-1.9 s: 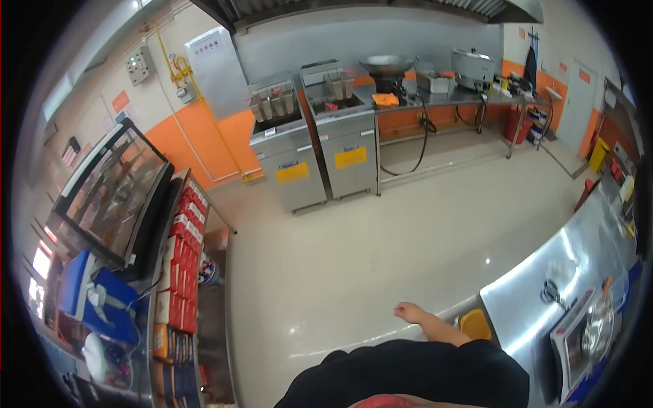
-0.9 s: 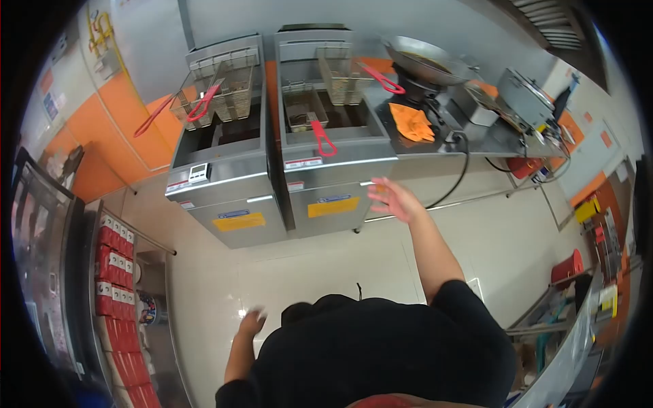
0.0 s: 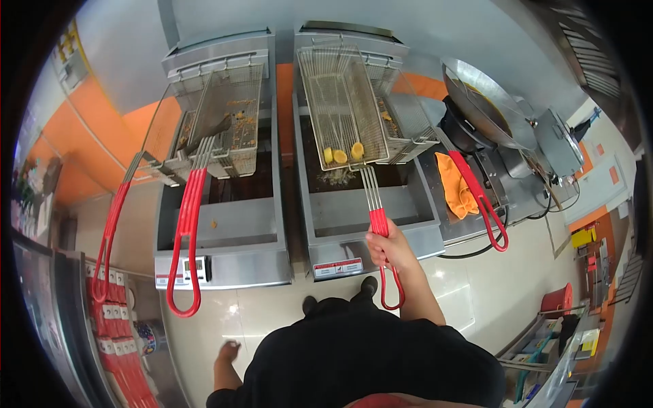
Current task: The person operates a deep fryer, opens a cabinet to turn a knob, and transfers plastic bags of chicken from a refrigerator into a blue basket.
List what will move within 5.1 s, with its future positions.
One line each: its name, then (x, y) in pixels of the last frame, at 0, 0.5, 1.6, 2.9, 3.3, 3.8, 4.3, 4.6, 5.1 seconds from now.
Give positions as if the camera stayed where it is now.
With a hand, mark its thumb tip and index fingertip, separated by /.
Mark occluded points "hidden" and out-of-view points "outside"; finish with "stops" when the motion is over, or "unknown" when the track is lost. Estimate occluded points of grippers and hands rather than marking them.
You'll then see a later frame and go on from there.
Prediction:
wire fryer basket with red handle: (342, 110) (340, 85) (337, 117) (343, 124) stops
left hand: (241, 346)/(235, 343) (243, 343)/(238, 340) (207, 304)/(199, 298) (209, 279)/(192, 276) (207, 278)/(190, 273) (207, 279)/(189, 273) (200, 274)/(178, 270) (233, 307)/(226, 302) (381, 264)/(383, 260)
right hand: (367, 237)/(374, 231) (370, 212)/(374, 205) (413, 161)/(371, 169) (455, 240)/(437, 237) (455, 237)/(438, 237) (445, 237)/(430, 237) (446, 241)/(431, 241) (466, 254)/(462, 254) (492, 284)/(493, 281)

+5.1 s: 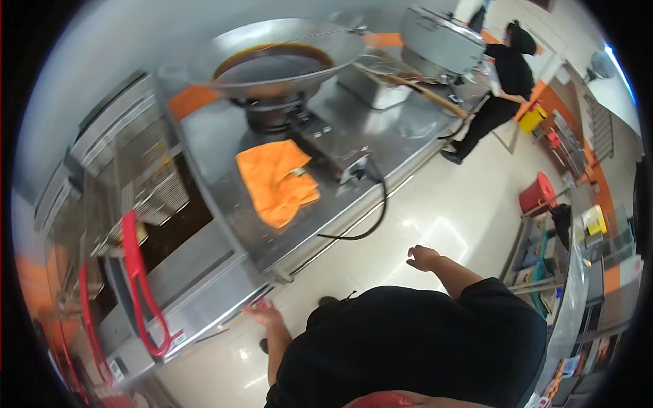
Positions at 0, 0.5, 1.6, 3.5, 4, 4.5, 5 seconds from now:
steel fryer cabinet door: (212, 333) (252, 341) (233, 378) hidden (220, 378) (233, 392) (253, 356)
left hand: (245, 306)/(252, 296) (260, 355)/(266, 353) outside unknown
right hand: (407, 263)/(410, 256) (412, 265)/(410, 258) (244, 277)/(244, 280) unknown

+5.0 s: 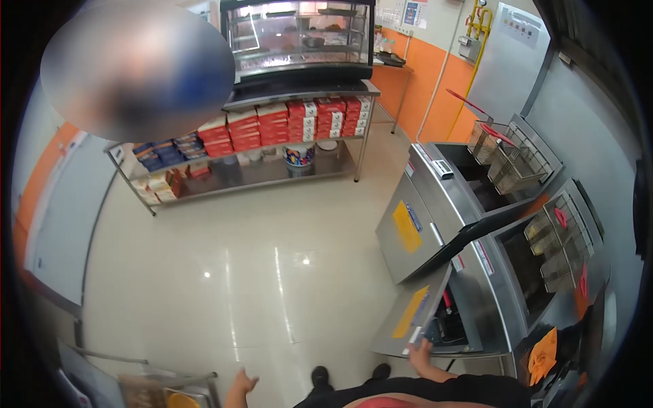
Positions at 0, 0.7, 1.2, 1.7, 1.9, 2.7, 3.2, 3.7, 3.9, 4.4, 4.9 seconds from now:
steel fryer cabinet door: (413, 314) (432, 313) hidden hidden hidden hidden hidden hidden hidden hidden hidden
left hand: (260, 378)/(242, 369) (215, 289)/(210, 285) (187, 367)/(188, 373) (98, 293)/(100, 296) (95, 303)/(97, 308) unknown
right hand: (408, 347)/(420, 339) (413, 333)/(419, 329) (215, 171)/(216, 168) (189, 204)/(190, 202) (151, 203)/(153, 201) (65, 276)/(66, 274) unknown

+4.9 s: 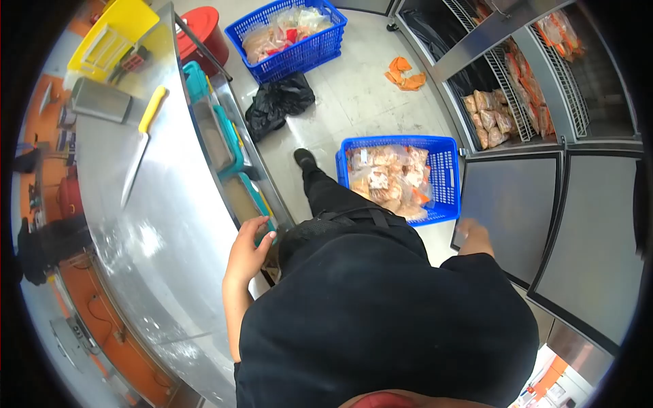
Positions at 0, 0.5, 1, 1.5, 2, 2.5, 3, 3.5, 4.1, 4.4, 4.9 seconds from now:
plastic bag of chicken: (380, 157) (380, 157) (380, 157) (380, 157) (380, 157) (395, 167) (397, 159) (465, 106) (468, 96) (492, 107) (494, 106)
left hand: (273, 233)/(266, 218) (231, 131)/(228, 133) (281, 5)/(277, 7) (393, 27)/(391, 28) (438, 67)/(438, 68) (442, 114)/(443, 116) (437, 102)/(440, 106) (447, 101)/(467, 102) (472, 87)/(470, 95) (498, 105)/(494, 100) (504, 94)/(503, 99)
right hand: (456, 225)/(460, 223) (389, 74)/(390, 73) (396, 168)/(393, 175) (394, 152)/(389, 155) (381, 159)/(376, 160) (401, 153)/(403, 157) (411, 158)/(407, 155) (474, 91)/(472, 93) (450, 94)/(453, 97) (436, 95)/(439, 98) (435, 97)/(437, 101)

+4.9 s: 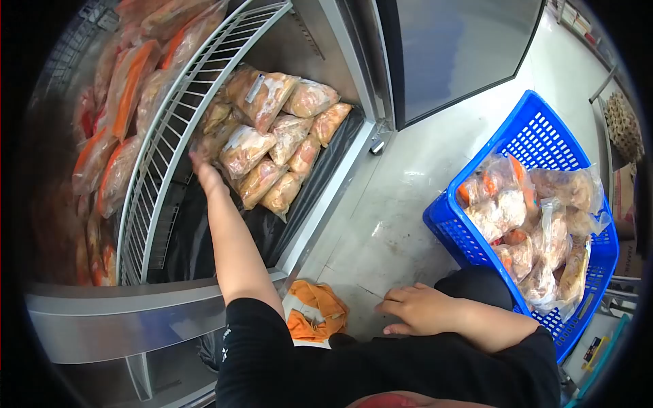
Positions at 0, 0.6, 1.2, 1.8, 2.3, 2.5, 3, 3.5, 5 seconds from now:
plastic bag of chicken: (564, 187) (564, 187) (562, 185) (509, 316) (294, 269) (286, 256) (315, 258) (254, 220) (235, 123)
left hand: (196, 148)/(209, 141) (364, 259)/(363, 241) (365, 294)/(362, 279) (351, 267)/(398, 245) (250, 313)/(250, 254) (264, 299)/(221, 251) (286, 277)/(260, 241) (208, 229)/(229, 203) (258, 195)/(242, 193)
right hand: (390, 331)/(383, 309) (502, 269)/(497, 247) (586, 173)/(585, 177) unknown

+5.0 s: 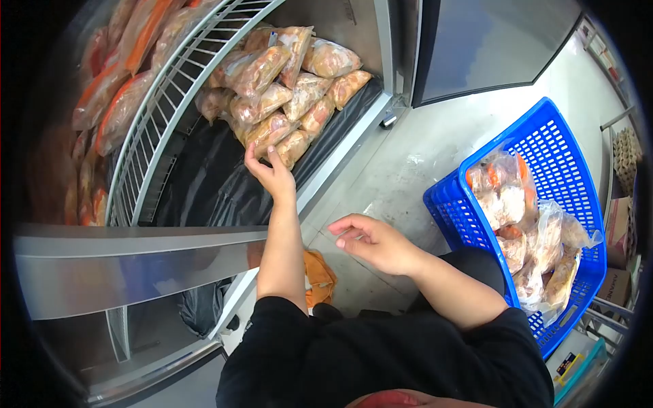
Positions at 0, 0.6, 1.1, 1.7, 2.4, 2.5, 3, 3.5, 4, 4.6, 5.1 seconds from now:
plastic bag of chicken: (291, 53) (289, 41) (299, 35) (305, 38) stops
left hand: (269, 145)/(251, 142) (307, 65)/(285, 34) (311, 46)/(312, 25) (231, 64)/(235, 70) (233, 60)/(211, 69) (231, 63)/(228, 69) (333, 225)/(338, 210) (322, 227)/(323, 215) (317, 235)/(320, 225) (325, 243)/(327, 236) (340, 246)/(342, 239)
right hand: (339, 245)/(332, 232) (343, 253)/(337, 236) (351, 238)/(343, 221) (348, 242)/(342, 226) (341, 264)/(339, 246) (342, 270)/(339, 252) (554, 212)/(557, 197) (545, 301)/(571, 298) (563, 284)/(566, 306) (558, 275)/(572, 284) (559, 274)/(559, 273)

